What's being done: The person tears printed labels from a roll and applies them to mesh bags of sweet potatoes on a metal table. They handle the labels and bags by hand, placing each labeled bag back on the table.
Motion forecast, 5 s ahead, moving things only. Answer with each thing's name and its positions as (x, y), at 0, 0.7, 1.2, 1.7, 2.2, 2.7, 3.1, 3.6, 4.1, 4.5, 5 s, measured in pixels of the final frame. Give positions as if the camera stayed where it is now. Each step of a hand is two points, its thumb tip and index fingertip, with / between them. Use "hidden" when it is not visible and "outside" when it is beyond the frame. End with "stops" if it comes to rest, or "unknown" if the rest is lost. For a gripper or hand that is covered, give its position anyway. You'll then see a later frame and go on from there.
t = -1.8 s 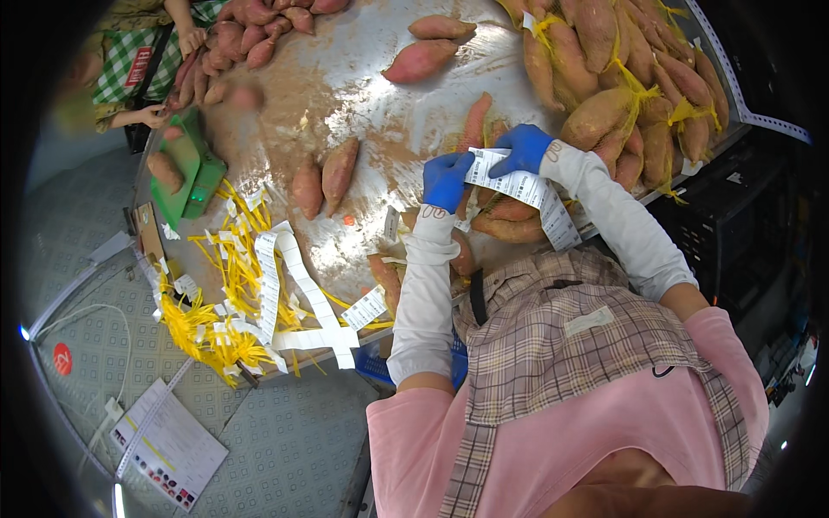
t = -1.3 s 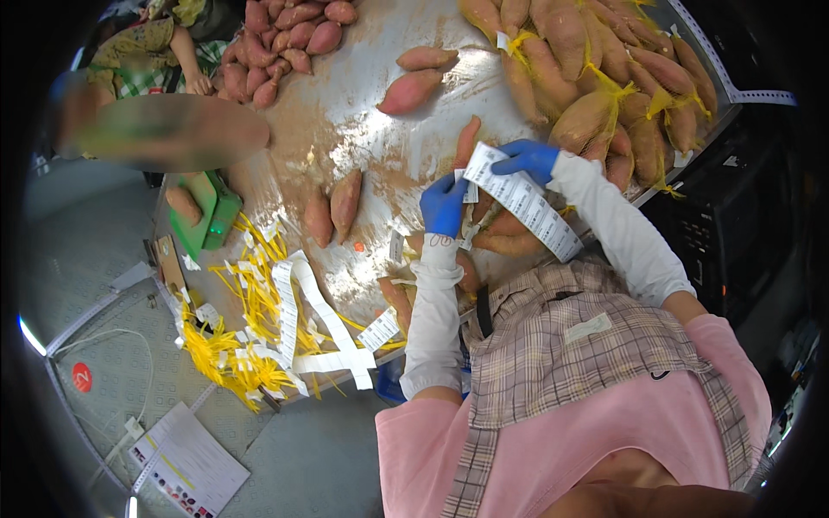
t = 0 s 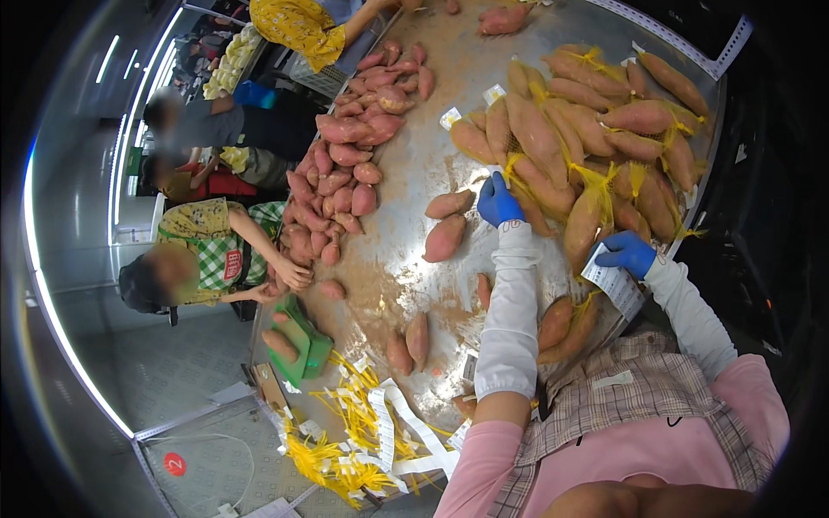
strip of white printed labels: (611, 281) (594, 333) (558, 337) (556, 330) (555, 327) (556, 325) (557, 325) (557, 327) (558, 329) (560, 330) (594, 308)
yellow mesh bag of sweet potatoes: (528, 207) (518, 320) (547, 357) (548, 356) (550, 356) (551, 353) (552, 353) (552, 354) (552, 353) (553, 350) (558, 338)
left hand: (495, 173)/(501, 175) (491, 322)/(487, 310) (524, 322)/(529, 318) (527, 331)/(533, 315) (523, 334)/(531, 313) (533, 329)/(532, 312) (531, 329)/(532, 312) (528, 330)/(530, 312) (520, 324)/(526, 314) stops
right hand: (599, 263)/(593, 260) (576, 321)/(567, 314) (534, 328)/(542, 321) (529, 319)/(536, 308) (530, 316)/(536, 306) (530, 314)/(536, 304) (531, 313)/(537, 304) (530, 312)/(537, 308) (529, 313)/(534, 308) (526, 320)/(536, 307) (596, 304)/(587, 291)

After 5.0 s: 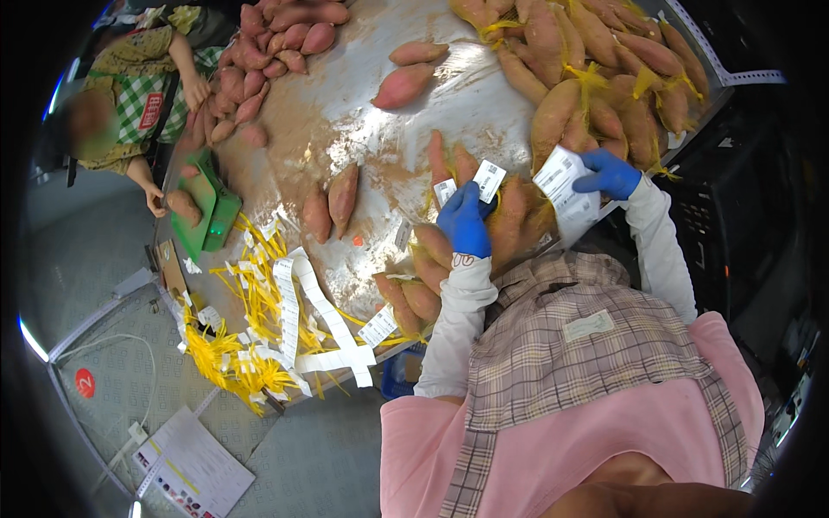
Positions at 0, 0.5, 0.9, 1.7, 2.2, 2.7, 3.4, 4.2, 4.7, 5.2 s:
strip of white printed labels: (567, 193) (553, 179) (569, 191) (610, 194) (601, 173) (601, 169) (545, 261) (475, 221) (442, 229) (444, 224)
yellow mesh bag of sweet potatoes: (560, 120) (560, 120) (560, 120) (560, 120) (545, 126) (553, 122) (469, 226) (465, 250) (455, 262) (458, 257)
left hand: (474, 188)/(480, 185) (478, 174)/(460, 161) (530, 166)/(516, 149) (572, 149)/(565, 141) (551, 108)/(531, 105) (559, 134)/(545, 116) (494, 270)/(508, 250) (421, 197)/(422, 194) (395, 216)/(401, 201) (399, 216)/(408, 198)
right hand: (574, 187)/(561, 175) (552, 150)/(537, 145) (575, 175)/(564, 163) (620, 173)/(612, 170) (605, 151)/(598, 143) (596, 140)/(578, 130) (531, 253)/(510, 240) (434, 191)/(437, 192) (406, 209)/(418, 209) (411, 200)/(422, 201)

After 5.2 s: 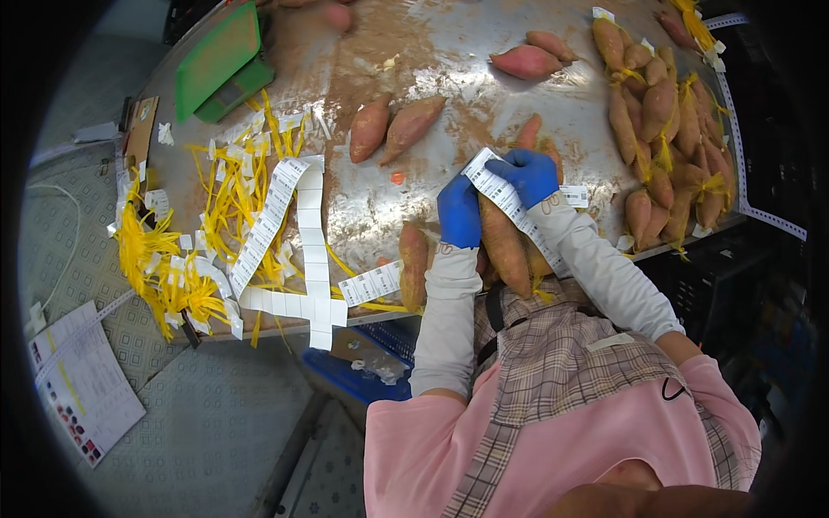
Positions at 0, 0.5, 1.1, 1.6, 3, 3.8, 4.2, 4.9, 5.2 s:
strip of white printed labels: (510, 205) (508, 203) (512, 206) (516, 217) (643, 232) (612, 244) (592, 260) (563, 252) (566, 253)
yellow mesh bag of sweet potatoes: (503, 243) (503, 245) (503, 244) (506, 252) (526, 251) (526, 251) hidden hidden hidden
yellow mesh bag of sweet potatoes: (657, 106) (657, 106) (657, 106) (657, 106) (659, 92) (609, 240) (563, 266) (547, 269) (554, 271)
left hand: (468, 175)/(482, 163) (466, 177)/(481, 164) (466, 175)/(478, 165) (469, 168)/(475, 165) (653, 108)/(620, 82) (563, 238)/(581, 214) (547, 243)/(540, 212) (551, 222)/(548, 213) (556, 230)/(555, 222)
right hand: (491, 166)/(497, 173) (491, 166)/(497, 171) (488, 167)/(497, 171) (486, 180)/(495, 170) (658, 203)/(650, 197) (616, 200)/(594, 201) (593, 217)/(572, 213) (560, 224)/(559, 220) (567, 230)/(561, 230)

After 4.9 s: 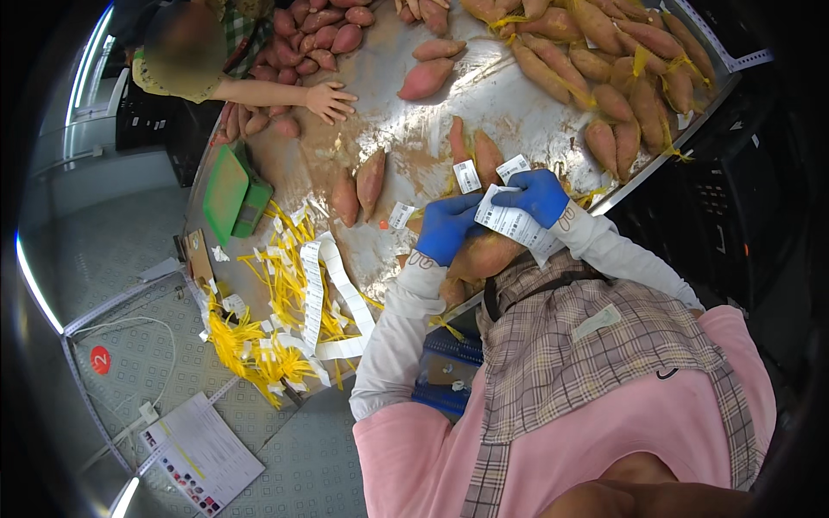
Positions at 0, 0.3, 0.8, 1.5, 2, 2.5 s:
strip of white printed labels: (517, 225) (516, 226) (515, 227) (517, 230) (540, 232) (540, 200)
right hand: (497, 204)/(506, 198) (505, 206)/(511, 206) (502, 202)/(508, 205) (497, 204)/(509, 208) (535, 226)/(534, 209) (519, 172)/(509, 172)

